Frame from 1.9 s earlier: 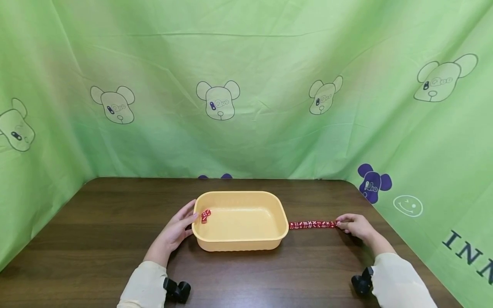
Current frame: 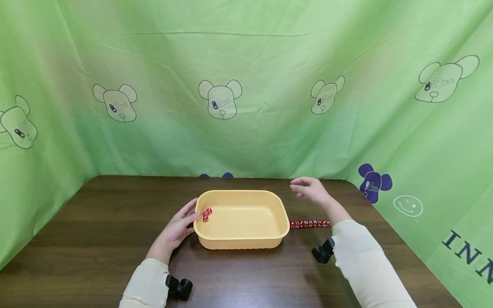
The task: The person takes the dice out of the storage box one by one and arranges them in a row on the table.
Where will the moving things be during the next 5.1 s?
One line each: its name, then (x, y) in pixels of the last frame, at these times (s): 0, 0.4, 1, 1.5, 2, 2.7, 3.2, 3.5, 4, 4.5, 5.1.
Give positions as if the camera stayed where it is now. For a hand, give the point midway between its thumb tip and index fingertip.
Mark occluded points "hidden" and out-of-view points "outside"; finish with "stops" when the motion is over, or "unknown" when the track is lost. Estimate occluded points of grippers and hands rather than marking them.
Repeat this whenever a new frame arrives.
red die with white dots: (206, 218) (206, 218) (206, 218) (206, 218) (206, 218) (206, 220) (207, 220) (207, 220) (211, 208) (228, 198) (277, 191)
right hand: (304, 185) (278, 182) (240, 191) (221, 205) (218, 218) (219, 223) (219, 223) (219, 221) (222, 211) (239, 199) (289, 192)

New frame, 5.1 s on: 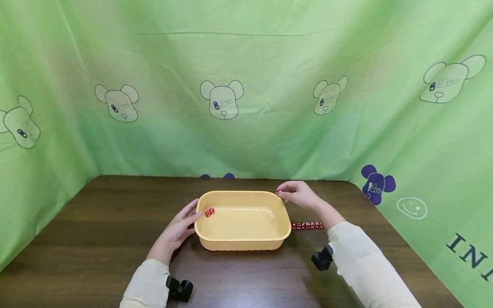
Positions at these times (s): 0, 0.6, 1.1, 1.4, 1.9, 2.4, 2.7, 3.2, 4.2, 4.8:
red die with white dots: (279, 192) (323, 202) (343, 214) (345, 220) (344, 225) stops
right hand: (291, 193) (335, 203) (356, 214) (357, 220) (357, 224) (355, 225) (358, 224) (360, 208) (317, 178) (278, 176)

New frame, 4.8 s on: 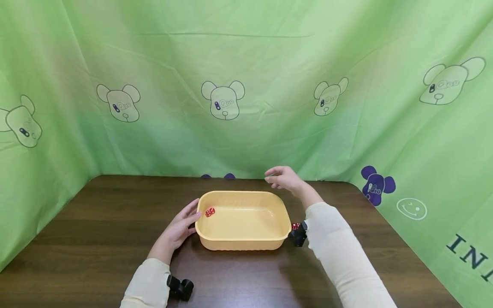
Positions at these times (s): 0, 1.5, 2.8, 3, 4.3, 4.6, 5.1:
red die with white dots: (213, 210) (213, 210) (213, 213) (213, 213) (217, 200) (228, 192) (253, 190)
right hand: (278, 177) (225, 205) (226, 217) (226, 217) (230, 201) (240, 193) (264, 190)

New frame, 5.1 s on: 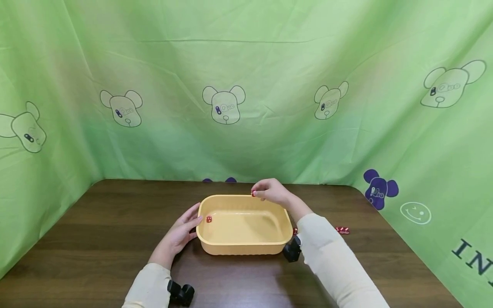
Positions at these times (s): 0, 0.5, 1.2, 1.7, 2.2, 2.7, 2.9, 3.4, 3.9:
red die with white dots: (254, 193) (280, 192) (319, 204) (342, 216) (352, 227) stops
right hand: (265, 194) (292, 192) (332, 204) (355, 216) (364, 228) (364, 230) (363, 230) (369, 224) (357, 205)

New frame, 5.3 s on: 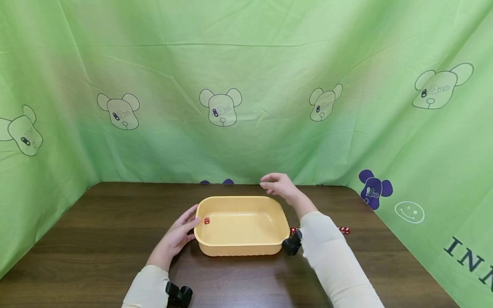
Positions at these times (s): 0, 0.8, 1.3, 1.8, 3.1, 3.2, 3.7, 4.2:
red die with white dots: (206, 221) (206, 221) (206, 221) (206, 221) (208, 221) (208, 221) (211, 212) (228, 197)
right hand: (274, 183) (230, 197) (220, 210) (219, 218) (220, 224) (220, 223) (223, 214) (240, 199)

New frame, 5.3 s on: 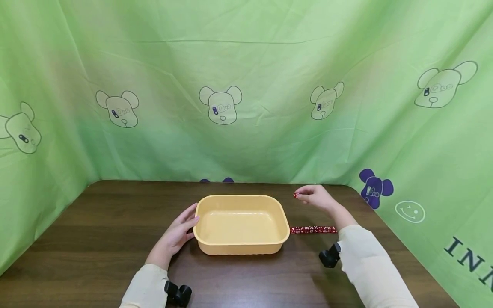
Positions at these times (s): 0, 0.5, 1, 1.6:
red die with white dots: (296, 195) (330, 204) (353, 221) (352, 228)
right hand: (309, 195) (343, 204) (367, 222) (367, 229)

